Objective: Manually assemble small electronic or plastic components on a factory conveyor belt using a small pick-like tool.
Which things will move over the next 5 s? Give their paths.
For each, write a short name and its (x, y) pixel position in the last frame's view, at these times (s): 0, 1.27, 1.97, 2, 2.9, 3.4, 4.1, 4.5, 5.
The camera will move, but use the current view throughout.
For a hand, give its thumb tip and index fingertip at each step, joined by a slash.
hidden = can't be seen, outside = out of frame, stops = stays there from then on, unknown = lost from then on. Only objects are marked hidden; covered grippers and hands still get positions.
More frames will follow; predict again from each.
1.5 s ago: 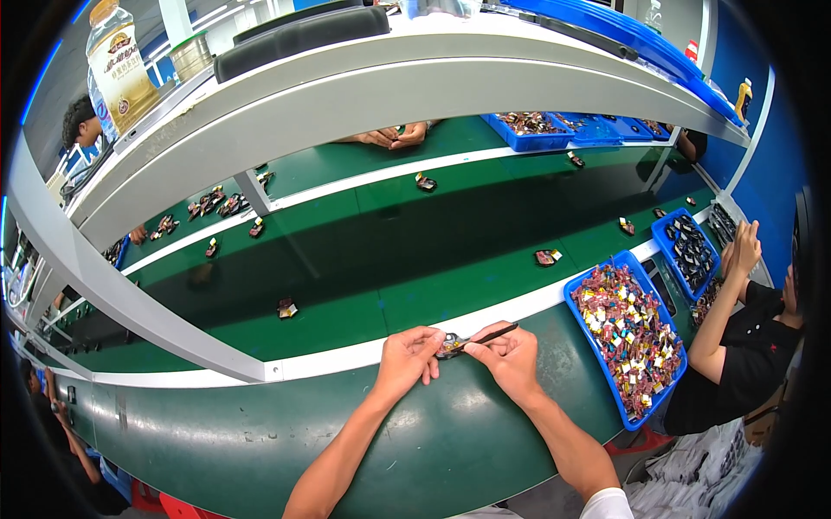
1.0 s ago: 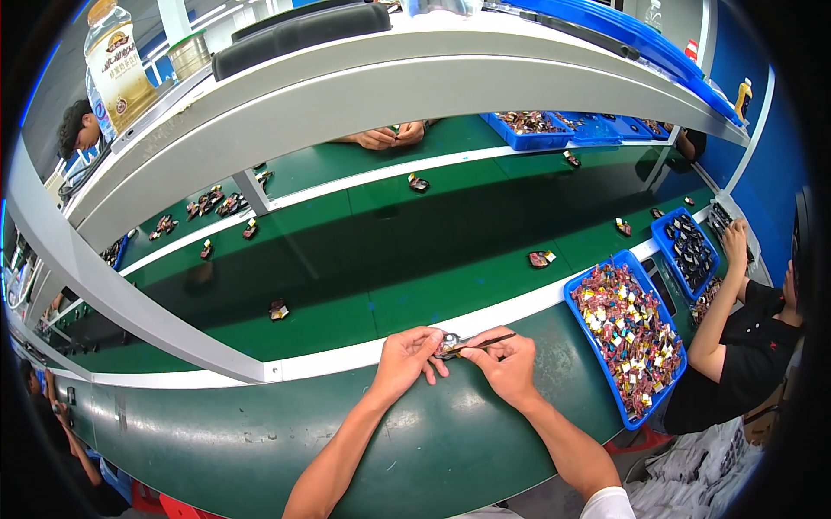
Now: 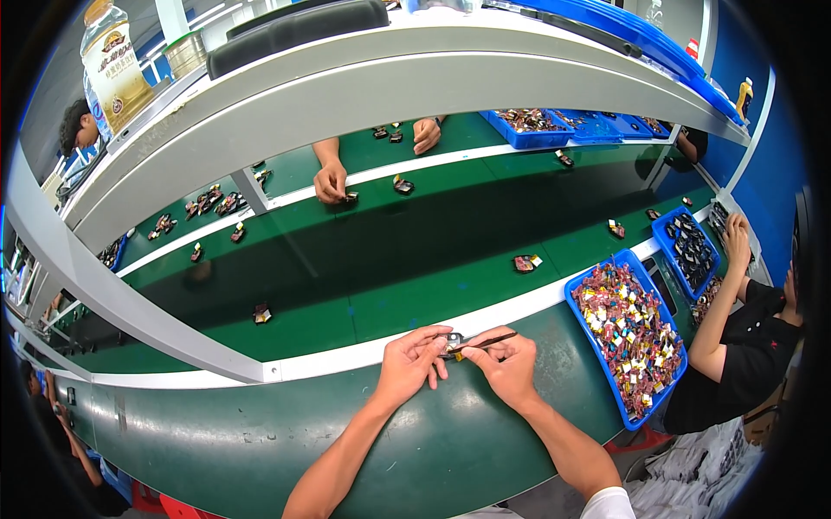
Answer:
black tweezers: (491, 341) (490, 344) (487, 349) (486, 350) (481, 369) (477, 367) (471, 368) (478, 364) (483, 354)
small black wired component: (453, 344) (446, 349) (444, 346) (444, 345) (449, 346) (449, 347) (447, 349) (435, 361) (414, 358)
right hand: (467, 348)/(472, 344) (467, 352)/(470, 348) (465, 355)/(470, 349) (465, 356)/(470, 350) (462, 364)/(463, 365) (461, 364)/(462, 365) (461, 364)/(460, 364) (466, 361)/(466, 363) (470, 356)/(475, 354)

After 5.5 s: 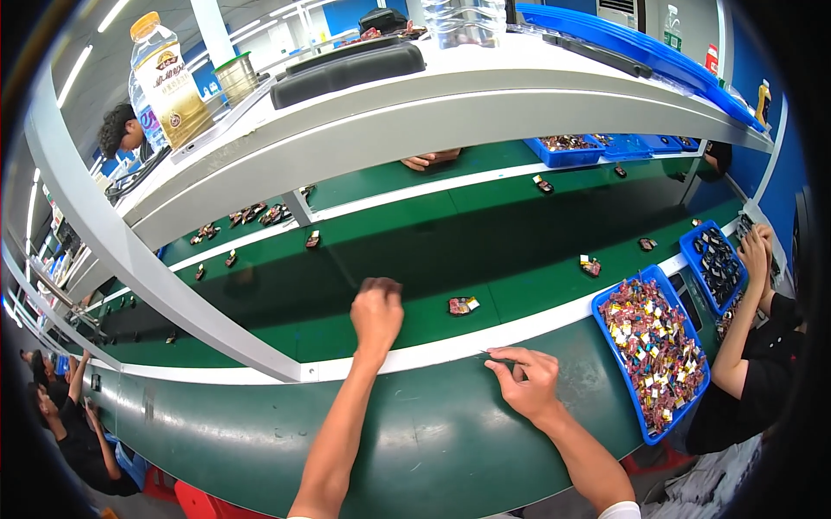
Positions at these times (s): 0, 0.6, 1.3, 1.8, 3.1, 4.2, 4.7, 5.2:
black tweezers: (504, 359) (506, 358) (515, 353) (520, 347) stops
small black wired component: (387, 285) (281, 316) stops
small black wired component: (462, 306) (451, 315) (473, 347) (477, 348) (483, 352) stops
left hand: (396, 283)/(391, 284) (448, 306)/(437, 310) (468, 343)/(466, 345) (473, 342)/(469, 344) (474, 342)/(479, 346) stops

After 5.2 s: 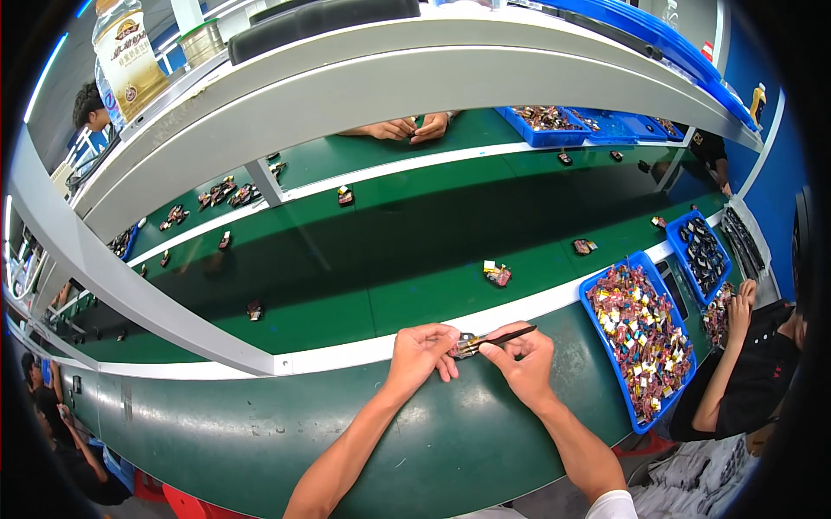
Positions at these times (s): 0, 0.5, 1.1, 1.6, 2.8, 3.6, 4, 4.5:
black tweezers: (508, 336) (499, 351) (490, 359) (486, 369) (478, 370) (491, 344) stops
small black wired component: (466, 344) (464, 343) (467, 344) (463, 347) (462, 348) (398, 311) (298, 302) (298, 302)
small black wired component: (496, 274) (496, 274) (496, 274) (496, 274) (496, 274) (496, 274) (496, 274) (416, 292)
left hand: (456, 333)/(461, 338) (454, 330)/(460, 337) (457, 331)/(461, 338) (462, 348)/(460, 341) (452, 344)/(452, 336) (386, 300)/(383, 298) (377, 297)/(372, 304) (401, 289)/(394, 298)
right hand: (484, 347)/(491, 338) (477, 355)/(484, 350) (476, 358)/(481, 357) (473, 364)/(473, 365) (468, 365)/(467, 366) (475, 349)/(482, 345) stops

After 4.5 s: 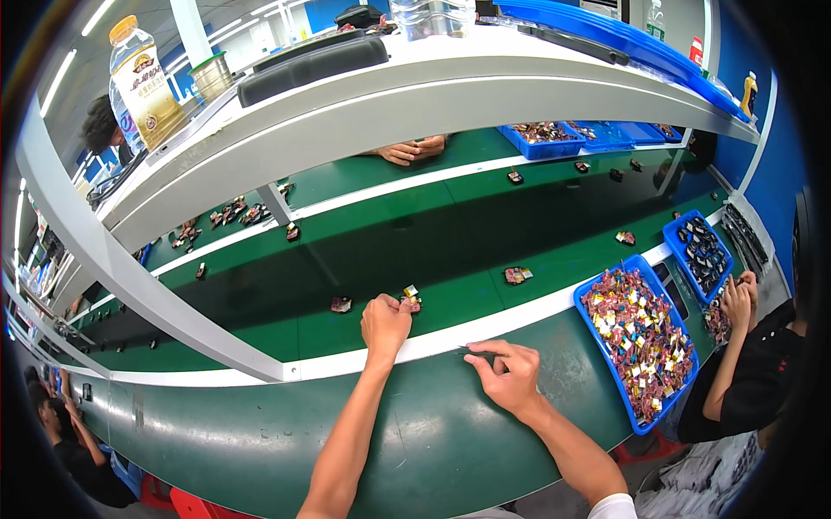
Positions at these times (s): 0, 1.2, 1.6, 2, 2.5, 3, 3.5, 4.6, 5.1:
black tweezers: (486, 352) (493, 346) (499, 340) (500, 340) (502, 339) (501, 340) (500, 347) (497, 348) (493, 355)
small black wired component: (410, 300) (445, 341) stops
left hand: (404, 301)/(397, 309) (448, 338)/(450, 339) (450, 340)/(452, 336) (453, 342)/(453, 335) (454, 344)/(453, 334) (454, 342)/(456, 335) stops

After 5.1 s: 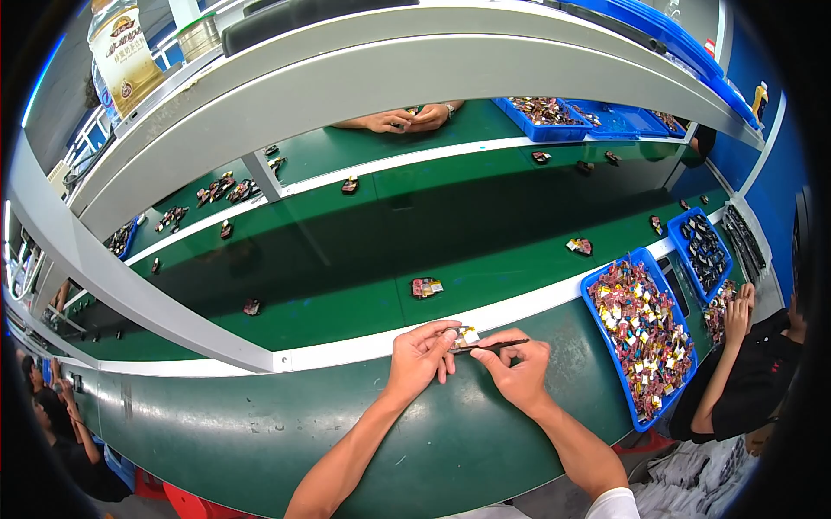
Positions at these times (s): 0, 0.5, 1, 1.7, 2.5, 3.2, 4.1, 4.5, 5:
small black wired component: (464, 339) (463, 339) (379, 290) (267, 300) stops
small black wired component: (426, 287) (426, 287) (426, 287) (393, 303) (458, 339) stops
left hand: (454, 333)/(462, 326) (456, 334)/(461, 328) (365, 277)/(368, 274) (384, 285)/(377, 290) (450, 329)/(449, 328) (453, 331)/(455, 326) stops

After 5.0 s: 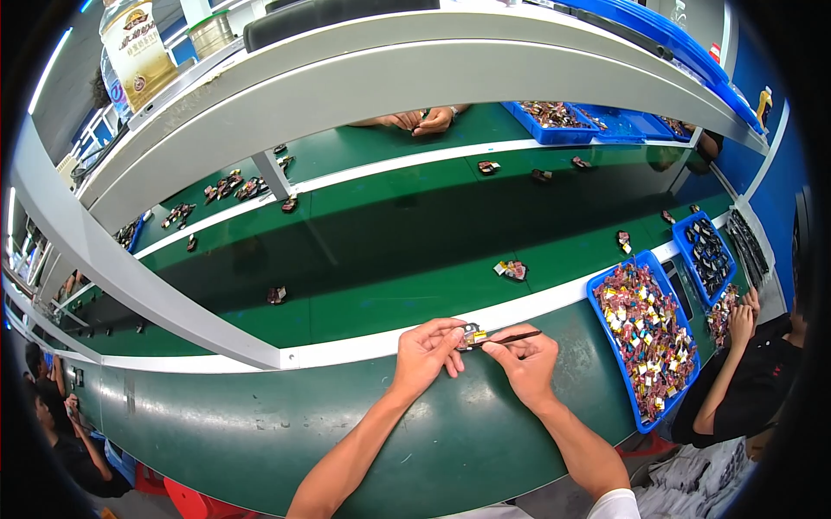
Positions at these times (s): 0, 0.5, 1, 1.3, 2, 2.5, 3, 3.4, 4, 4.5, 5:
black tweezers: (512, 339) (511, 337) (504, 345) (503, 349) (497, 357) (496, 356) (499, 345) (509, 337) (501, 340) (498, 341) (511, 335)
small black wired component: (470, 337) (469, 339) (469, 339) (473, 340) (474, 342) (471, 341) (458, 333) (367, 283) (342, 289) stops
small black wired component: (510, 270) (510, 270) (510, 270) (510, 270) (510, 270) (510, 270) (510, 270) (510, 270) (464, 288) (458, 302) (473, 340)
left hand: (459, 332)/(466, 324) (459, 332)/(466, 328) (458, 331)/(465, 327) (462, 334)/(468, 327) (466, 332)/(469, 331) (464, 334)/(468, 334) (444, 322)/(447, 323) (355, 272)/(352, 276) (428, 276)/(419, 286) (421, 287)/(420, 290) (454, 332)/(455, 333)
right hand: (488, 345)/(495, 339) (487, 344)/(493, 338) (485, 349)/(494, 354) (485, 351)/(489, 348) (485, 354)/(486, 356) (485, 353)/(486, 355) (486, 349)/(490, 348) (493, 339)/(498, 331) stops

